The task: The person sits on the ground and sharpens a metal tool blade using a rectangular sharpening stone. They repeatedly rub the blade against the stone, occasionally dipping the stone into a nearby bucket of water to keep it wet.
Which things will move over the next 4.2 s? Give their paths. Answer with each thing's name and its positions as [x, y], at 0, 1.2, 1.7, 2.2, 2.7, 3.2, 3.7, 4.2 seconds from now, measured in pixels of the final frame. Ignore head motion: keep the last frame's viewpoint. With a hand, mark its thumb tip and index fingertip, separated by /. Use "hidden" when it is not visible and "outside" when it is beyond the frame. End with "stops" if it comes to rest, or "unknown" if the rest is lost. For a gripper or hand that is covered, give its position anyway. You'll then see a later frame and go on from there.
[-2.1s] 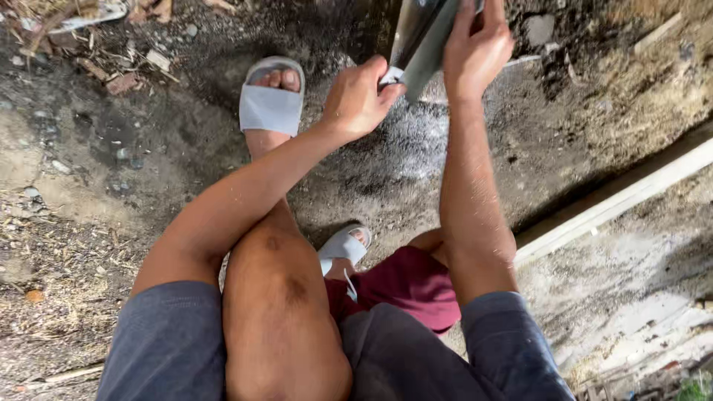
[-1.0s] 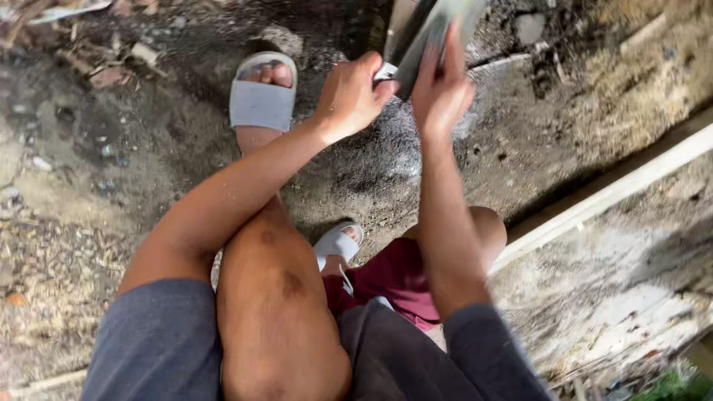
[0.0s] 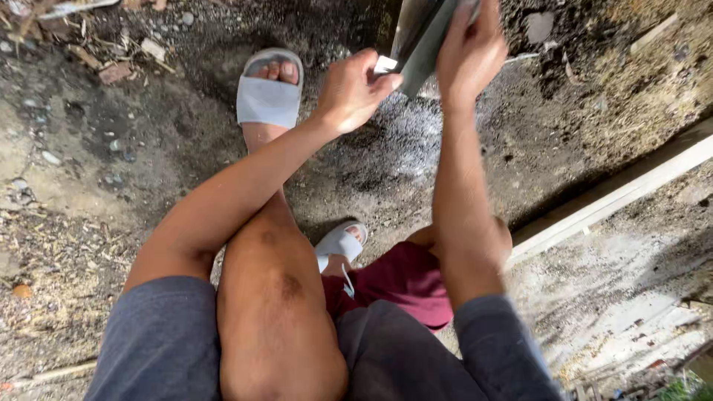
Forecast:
slotted silver clipper blade: [384, 66] [383, 57] [375, 52] [374, 61] [385, 37] [379, 68] [381, 97] [404, 118]
gray steel clipper blade: [474, 11] hidden hidden [416, 82] [449, 24] outside [409, 132] [421, 130]
left hand: [389, 88]/[374, 91] [379, 56]/[389, 43] [377, 46]/[386, 33] [376, 47]/[384, 37] [378, 54]/[386, 47] [382, 65]/[388, 56] [400, 133]/[411, 110] [413, 125]/[408, 118]
right hand: [462, 20]/[472, 14] outside [442, 45]/[464, 19] [427, 64]/[442, 43] [440, 39]/[456, 16] outside [426, 152]/[407, 133] [458, 141]/[424, 129]

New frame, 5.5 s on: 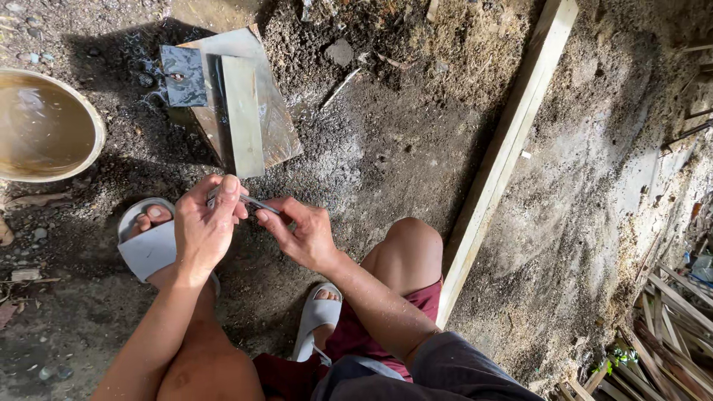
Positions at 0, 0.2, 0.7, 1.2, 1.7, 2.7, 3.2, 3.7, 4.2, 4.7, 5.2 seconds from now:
slotted silver clipper blade: [237, 197] [238, 199] [241, 198] [236, 200] [185, 254] hidden hidden hidden hidden hidden hidden
gray steel clipper blade: [265, 207] [265, 206] [267, 206] [268, 220] [259, 144] [264, 144] hidden hidden hidden [265, 169] [260, 129]
left hand: [233, 179]/[244, 192] [244, 182]/[243, 202] [244, 183]/[246, 201] [250, 202]/[255, 186] [214, 264]/[236, 247] [157, 241]/[172, 239] unknown
right hand: [263, 215]/[266, 210] [265, 213]/[267, 208] [267, 213]/[268, 210] [276, 215]/[269, 218] [259, 161]/[261, 133] [269, 150]/[271, 127] [271, 137]/[284, 136] [259, 130]/[264, 121] [259, 148]/[256, 124] [257, 152]/[256, 133] [258, 132]/[255, 110]

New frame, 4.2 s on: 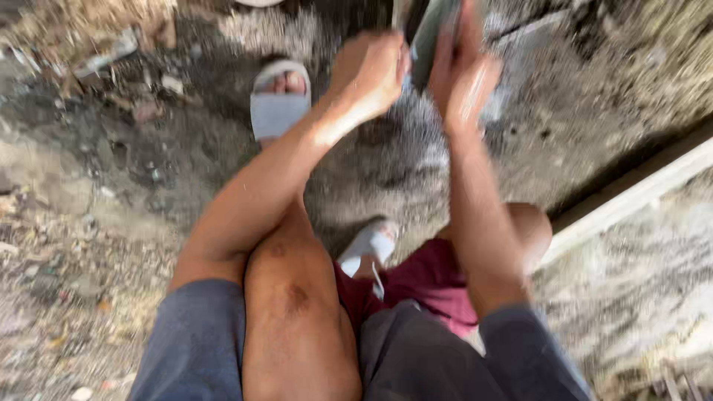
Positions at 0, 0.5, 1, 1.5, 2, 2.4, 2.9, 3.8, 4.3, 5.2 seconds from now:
slotted silver clipper blade: hidden hidden hidden [413, 54] [418, 49] [419, 45] [419, 55] [523, 49] [460, 21] [433, 67]
gray steel clipper blade: hidden [429, 69] [450, 23] outside outside outside [456, 15] hidden hidden [489, 5]
left hand: [406, 57]/[403, 51] [406, 54]/[402, 51] [406, 57]/[405, 55] [408, 57]/[404, 55] [410, 57]/[407, 52] [410, 59]/[408, 53] [409, 56]/[409, 51] [504, 62]/[511, 50] [447, 39]/[451, 27] [430, 97]/[425, 94]
right hand: [443, 42]/[459, 14] [438, 45]/[448, 23] [447, 24]/outside [456, 11]/outside outside outside [456, 18]/[463, 6] [349, 77]/[344, 63] [460, 21]/[467, 3] [481, 32]/[497, 7]

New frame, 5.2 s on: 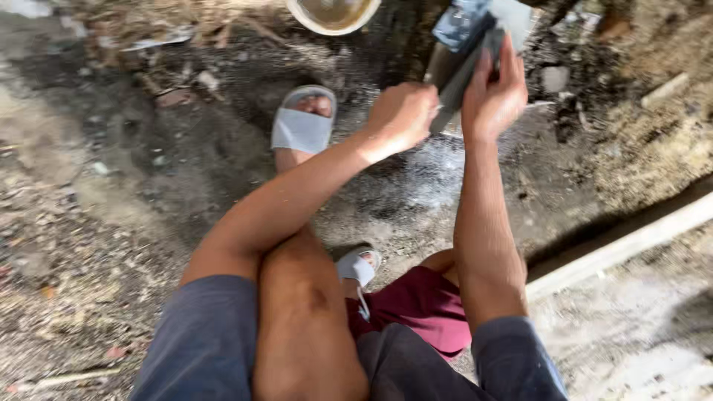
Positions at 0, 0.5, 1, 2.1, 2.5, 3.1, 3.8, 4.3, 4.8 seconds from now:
slotted silver clipper blade: [439, 87] [424, 104] hidden [422, 101] [415, 87] [419, 94] [426, 83] [451, 78] [407, 82]
gray steel clipper blade: [495, 47] [490, 46] [451, 83] [498, 33] [493, 39] [441, 102] [444, 107] [446, 112] [436, 75]
left hand: [432, 112]/[428, 108] [418, 109]/[413, 108] [410, 101]/[408, 101] [416, 102]/[413, 100] [422, 105]/[415, 91] [428, 82]/[432, 79] [429, 81]/[426, 63] [439, 90]/[422, 91] [430, 95]/[411, 87]
right hand: [484, 67]/[500, 50] [474, 62]/[480, 55] [457, 73]/[465, 60] [478, 50]/[491, 36] [476, 54]/[488, 44] [454, 81]/[464, 66] [477, 52]/[473, 56] [448, 118]/[465, 93] [438, 96]/[468, 75]

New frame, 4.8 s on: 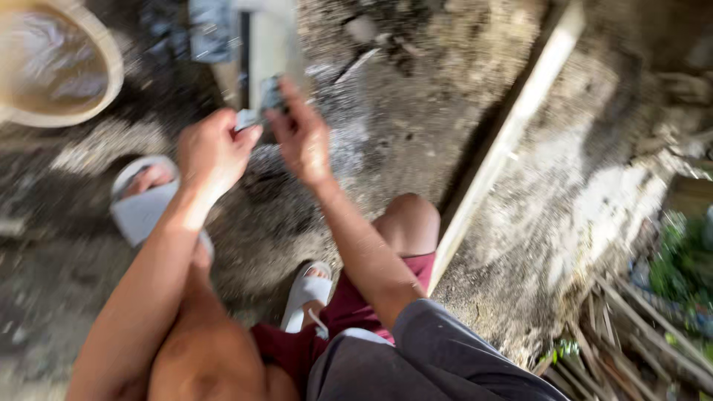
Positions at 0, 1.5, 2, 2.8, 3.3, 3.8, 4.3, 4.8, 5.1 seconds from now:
slotted silver clipper blade: [245, 119] [269, 108] [261, 98] [261, 94] [262, 116] [259, 114] [264, 99] [264, 95] [261, 103]
gray steel clipper blade: [273, 95] [299, 43] hidden hidden hidden [280, 114] [293, 42] stops
right hand: [288, 111]/[301, 78] [301, 71]/[301, 53] [286, 37]/[284, 40] [292, 31]/[306, 48] [294, 75]/[298, 76] [287, 103]/[289, 77] [294, 61]/[293, 46] [304, 24]/[290, 20] [292, 53]/[304, 39]

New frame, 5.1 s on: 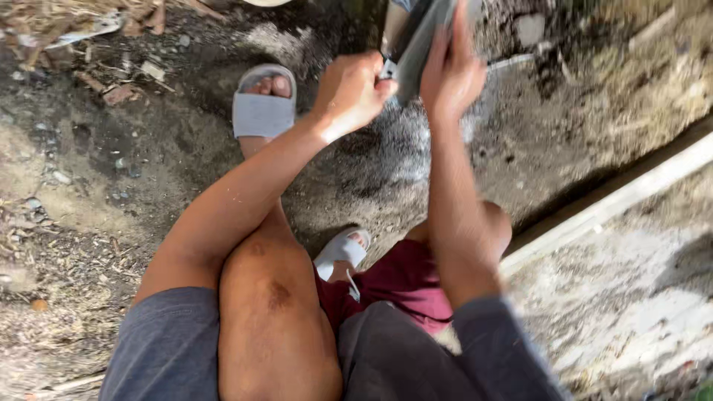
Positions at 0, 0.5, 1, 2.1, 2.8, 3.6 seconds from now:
slotted silver clipper blade: [388, 71] [387, 65] [379, 76] [350, 80] hidden hidden
gray steel clipper blade: [447, 16] hidden hidden [411, 134] [426, 143] [442, 148]
left hand: [391, 83]/[372, 81] [389, 84]/[372, 83] [384, 78]/[369, 77] [359, 64]/[356, 65] [410, 136]/[415, 113] [387, 127]/[377, 123]
right hand: [442, 32]/[463, 21] [451, 10]/[452, 11] [437, 46]/[445, 22] [420, 155]/[420, 137] [443, 143]/[423, 135] [474, 152]/[457, 154]

